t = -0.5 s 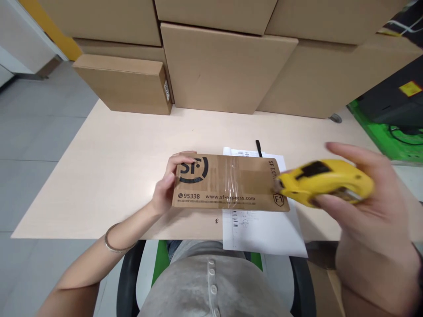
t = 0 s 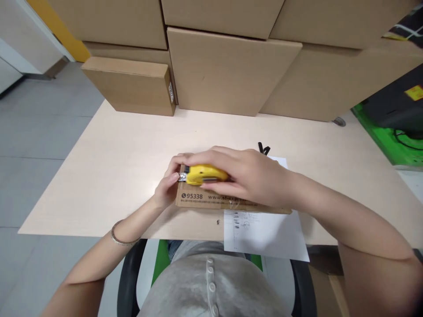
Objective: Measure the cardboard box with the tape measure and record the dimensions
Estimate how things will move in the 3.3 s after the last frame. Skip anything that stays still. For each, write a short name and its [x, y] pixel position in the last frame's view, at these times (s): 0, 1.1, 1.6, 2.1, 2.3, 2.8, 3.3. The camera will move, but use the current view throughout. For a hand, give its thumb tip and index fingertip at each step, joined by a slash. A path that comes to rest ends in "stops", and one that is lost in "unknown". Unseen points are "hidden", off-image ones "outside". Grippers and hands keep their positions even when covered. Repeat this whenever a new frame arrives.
small SF Express cardboard box: hidden [234, 183] [233, 185] [213, 188] [224, 191] [214, 187] [215, 191]
yellow tape measure: [207, 175] [298, 179] [320, 184] [296, 160] [261, 144] [223, 136] [251, 148]
right hand: [205, 185]/[186, 170] [280, 192]/[279, 169] [289, 195]/[306, 180] [288, 161]/[286, 160] [256, 141]/[256, 144] [214, 152]/[214, 124] [240, 159]/[239, 137]

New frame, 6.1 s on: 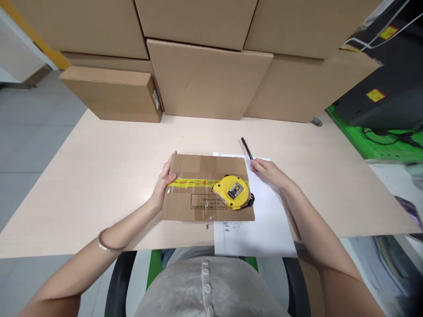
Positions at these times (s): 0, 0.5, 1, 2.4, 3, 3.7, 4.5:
black pen: [249, 152] [272, 153] [271, 155] [272, 154] [274, 154] [273, 153] [250, 159]
right hand: [247, 162]/[254, 170] [245, 161]/[253, 164] [244, 163]/[252, 166] [245, 164]/[254, 166] [246, 163]/[256, 167] [248, 165]/[255, 167] [245, 169]/[260, 178]

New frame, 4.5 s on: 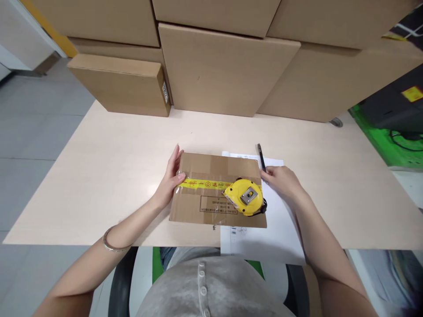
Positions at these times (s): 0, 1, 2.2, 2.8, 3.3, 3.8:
small SF Express cardboard box: [219, 189] [216, 192] [221, 190] [221, 194] [222, 189] [231, 180]
yellow tape measure: [245, 196] [196, 182] [286, 181] [202, 176] [303, 183] hidden
left hand: [186, 172]/[180, 147] [163, 162]/[187, 165] [178, 177]/[190, 167] [168, 165]/[184, 153] [163, 150]/[193, 146] [183, 178]/[192, 157]
right hand: [256, 170]/[272, 180] [192, 196]/[178, 179] [278, 195]/[285, 185] [196, 191]/[201, 173] [290, 183]/[288, 186] unknown

